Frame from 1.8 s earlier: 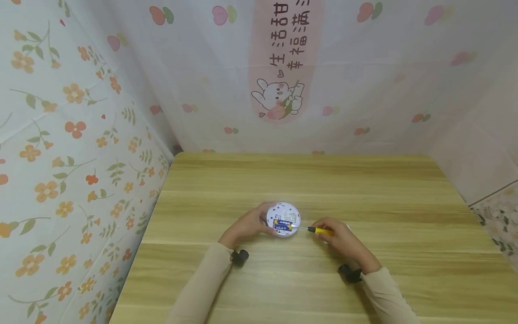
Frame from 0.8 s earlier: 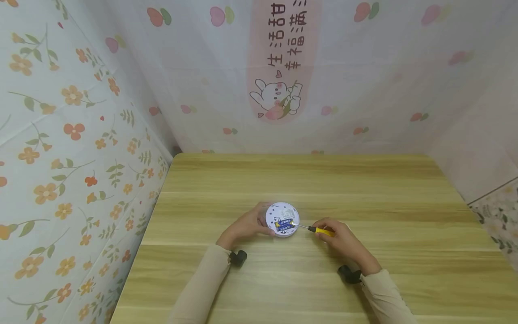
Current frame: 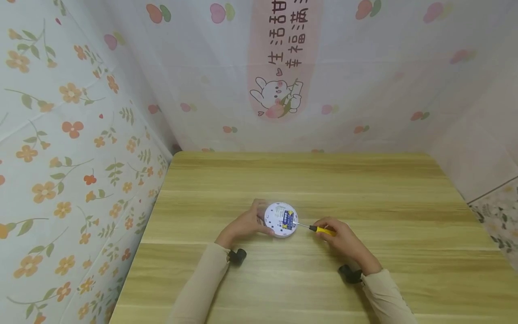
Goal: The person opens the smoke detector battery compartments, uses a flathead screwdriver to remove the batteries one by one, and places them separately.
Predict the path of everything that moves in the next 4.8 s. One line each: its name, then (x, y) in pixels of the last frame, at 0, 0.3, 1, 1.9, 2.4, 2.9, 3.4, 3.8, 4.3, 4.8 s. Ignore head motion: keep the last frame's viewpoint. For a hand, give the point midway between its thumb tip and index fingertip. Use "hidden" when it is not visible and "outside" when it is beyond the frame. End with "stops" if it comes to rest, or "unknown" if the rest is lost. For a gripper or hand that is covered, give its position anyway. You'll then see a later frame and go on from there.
yellow-handled flathead screwdriver: (315, 229) (315, 228) (314, 227) (311, 219) (312, 216) stops
blue and yellow battery: (291, 220) (290, 217) (287, 212) (282, 211) stops
right hand: (319, 233) (319, 233) (319, 231) (317, 222) (317, 220) (317, 216) stops

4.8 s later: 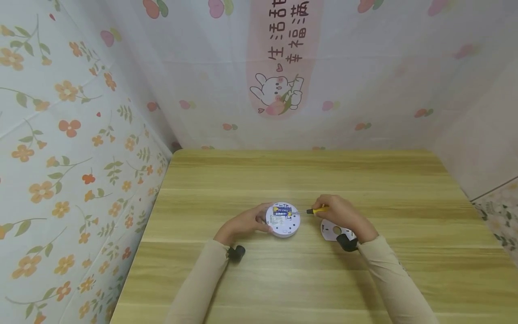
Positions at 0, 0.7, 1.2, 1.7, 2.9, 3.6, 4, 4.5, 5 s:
yellow-handled flathead screwdriver: (312, 211) (315, 213) (315, 213) (313, 213) (314, 213) (326, 211) stops
right hand: (319, 213) (320, 215) (320, 215) (319, 217) (320, 213) (331, 212) stops

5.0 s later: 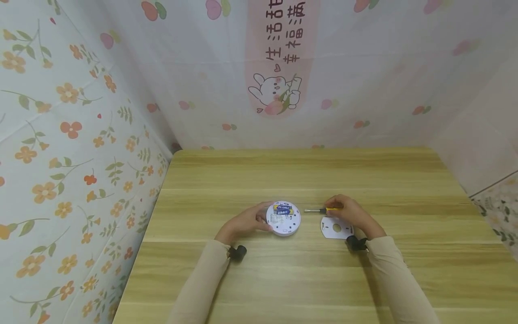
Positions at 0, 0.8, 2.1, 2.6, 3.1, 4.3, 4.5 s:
yellow-handled flathead screwdriver: (325, 211) (345, 215) stops
blue and yellow battery: (284, 212) (284, 212) (285, 212) (286, 211) (296, 210) (311, 218) (311, 218)
right hand: (329, 210) (310, 209) (295, 214) (298, 213) (306, 211) (321, 219) (322, 220)

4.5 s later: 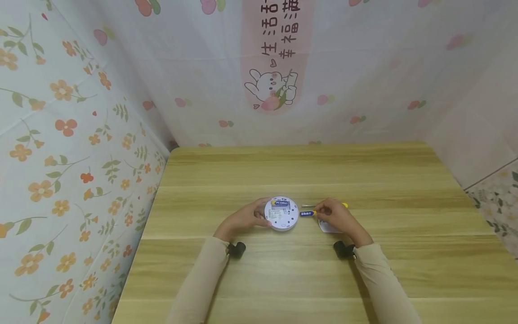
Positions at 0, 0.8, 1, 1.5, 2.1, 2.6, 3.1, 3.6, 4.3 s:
right hand: (319, 215) (319, 216) (319, 216) (319, 216) (314, 210) (304, 206) (293, 205) (287, 206) (285, 205)

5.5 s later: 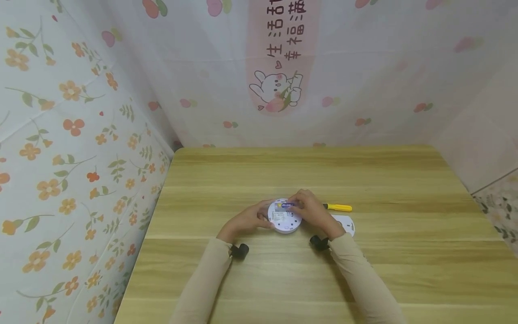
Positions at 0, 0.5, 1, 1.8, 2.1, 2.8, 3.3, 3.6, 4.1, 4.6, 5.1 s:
blue and yellow battery: (287, 204) (299, 207) (312, 215) (313, 224) stops
white plastic cover plate: (343, 224) (343, 224) (343, 224) (343, 224) (343, 224) (340, 226) (338, 227) (337, 228) (336, 228) (335, 222) (316, 216)
right hand: (291, 207) (304, 209) (316, 217) (320, 226) (320, 227) (321, 226) (333, 223) (335, 225) (334, 225) (334, 221) (317, 213)

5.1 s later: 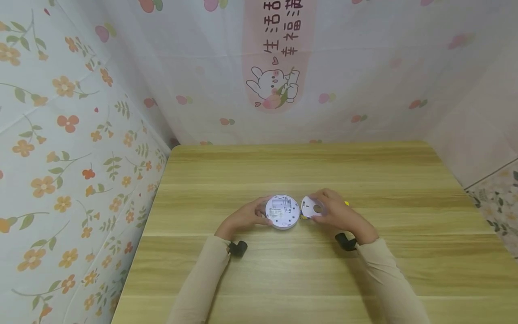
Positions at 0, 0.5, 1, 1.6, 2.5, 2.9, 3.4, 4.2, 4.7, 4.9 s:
white plastic cover plate: (315, 208) (302, 207) (303, 209) (300, 210) (279, 211) stops
right hand: (314, 209) (301, 208) (301, 210) (298, 211) (278, 213) (278, 212) (277, 212) (284, 210) (297, 215) (297, 216)

